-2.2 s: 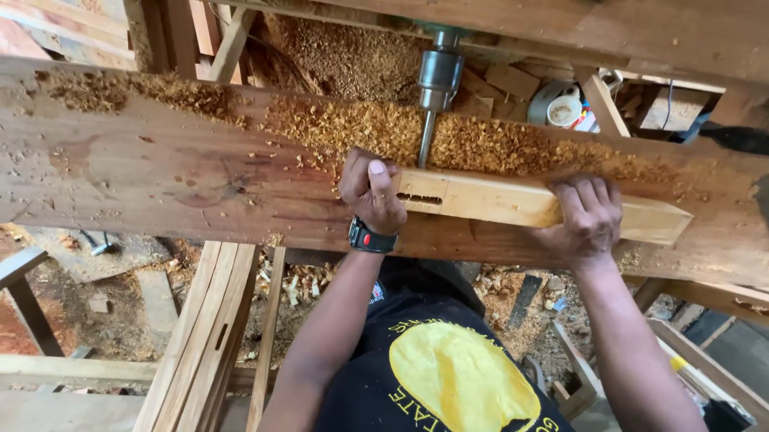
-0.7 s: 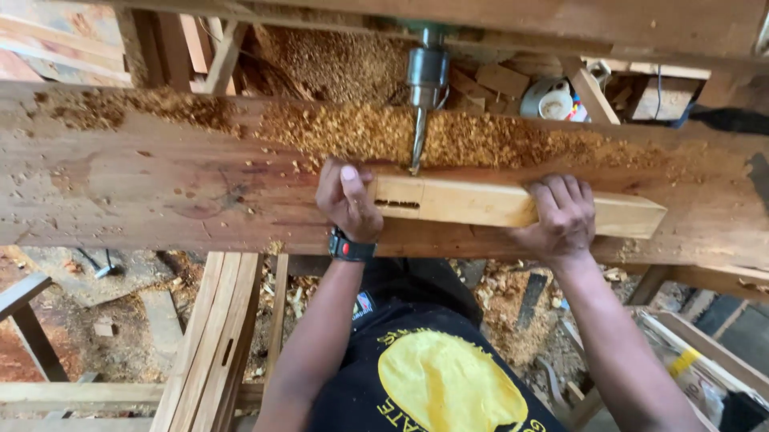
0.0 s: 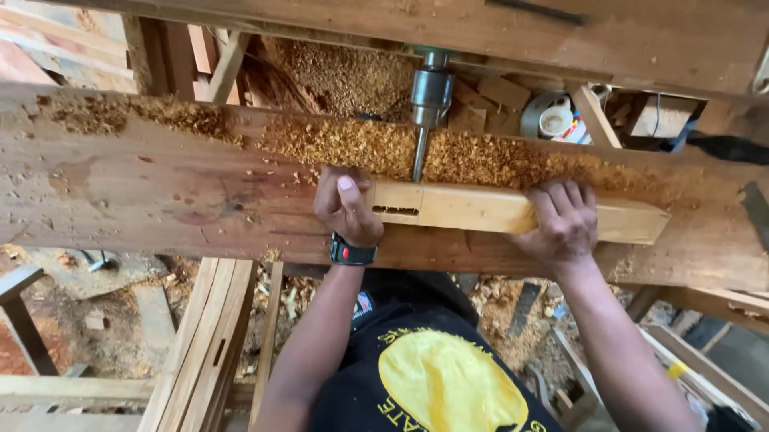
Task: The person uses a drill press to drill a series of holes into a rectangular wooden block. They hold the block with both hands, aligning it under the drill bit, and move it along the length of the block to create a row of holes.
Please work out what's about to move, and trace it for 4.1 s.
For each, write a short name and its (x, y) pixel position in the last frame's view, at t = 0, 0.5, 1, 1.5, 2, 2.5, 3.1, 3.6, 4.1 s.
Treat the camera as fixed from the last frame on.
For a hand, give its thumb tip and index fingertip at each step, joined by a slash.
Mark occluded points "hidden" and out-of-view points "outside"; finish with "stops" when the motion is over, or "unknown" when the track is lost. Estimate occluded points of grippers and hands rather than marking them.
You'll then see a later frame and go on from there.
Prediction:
rectangular wooden block with slot: (505, 210) (512, 215) (497, 214) (494, 216) (512, 244) (522, 223) (517, 233) (522, 220) (519, 230)
left hand: (340, 178)/(367, 192) (354, 184)/(377, 198) (340, 167)/(364, 187) (340, 165)/(352, 190) (363, 205)/(383, 224) (368, 183)/(386, 202) (372, 196)/(382, 211) (367, 177)/(387, 193) (365, 202)/(382, 220)
right hand: (511, 209)/(528, 199) (523, 209)/(540, 199) (500, 215)/(527, 201) (496, 214)/(524, 205) (521, 240)/(534, 227) (536, 217)/(546, 207) (509, 229)/(545, 204) (542, 215)/(547, 207) (530, 225)/(546, 216)

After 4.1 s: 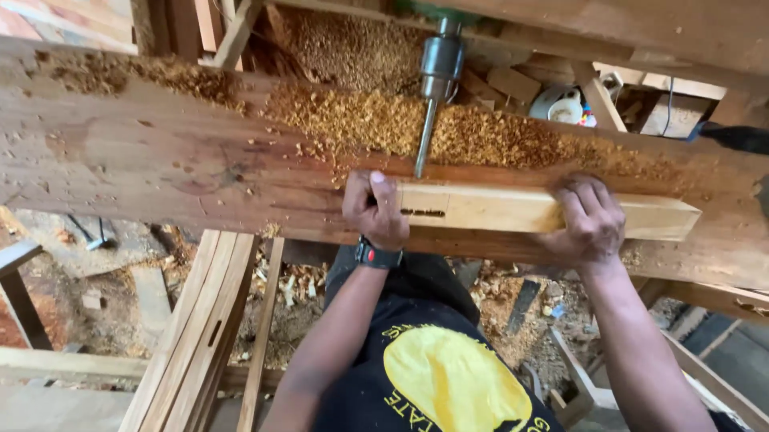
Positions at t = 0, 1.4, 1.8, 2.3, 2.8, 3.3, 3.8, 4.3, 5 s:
rectangular wooden block with slot: (526, 210) (525, 203) (528, 209) (531, 196) (531, 210) (532, 194) (531, 196) (533, 199) (527, 191)
left hand: (371, 175)/(387, 196) (373, 155)/(380, 183) (374, 172)/(391, 193) (383, 151)/(390, 180) (379, 174)/(389, 198) (383, 146)/(392, 176) (381, 155)/(388, 184) (380, 164)/(387, 189) (378, 143)/(383, 175)
right hand: (538, 207)/(554, 199) (531, 198)/(554, 191) (524, 216)/(554, 186) (533, 198)/(563, 175) (517, 221)/(559, 185) (542, 189)/(563, 171) (528, 204)/(561, 175) (523, 215)/(560, 177) (545, 189)/(557, 175)

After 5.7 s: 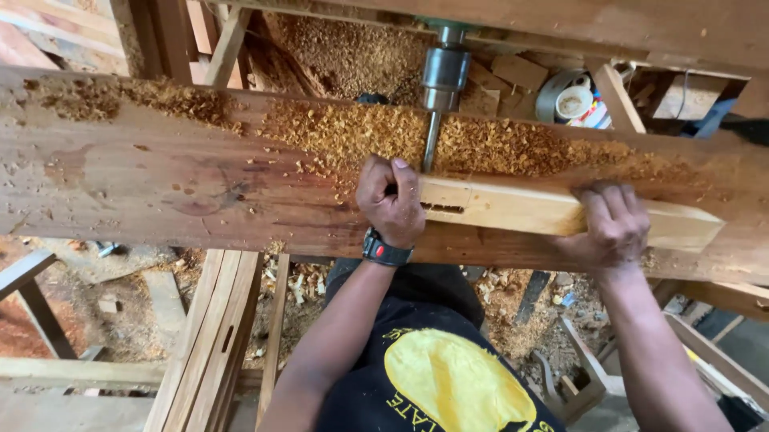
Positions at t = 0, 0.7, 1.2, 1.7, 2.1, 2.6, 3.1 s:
rectangular wooden block with slot: (544, 214) (541, 205) (521, 203) (535, 209) (529, 204) (539, 209) (525, 207)
left hand: (395, 160)/(397, 193) (377, 159)/(387, 191) (353, 155)/(364, 184) (371, 157)/(384, 183) (374, 158)/(386, 182) (378, 155)/(385, 188) (354, 149)/(366, 176)
right hand: (534, 225)/(576, 189) (549, 200)/(570, 191) (529, 204)/(552, 189) (545, 206)/(563, 193) (523, 225)/(557, 179) (545, 205)/(569, 196) (536, 203)/(554, 194)

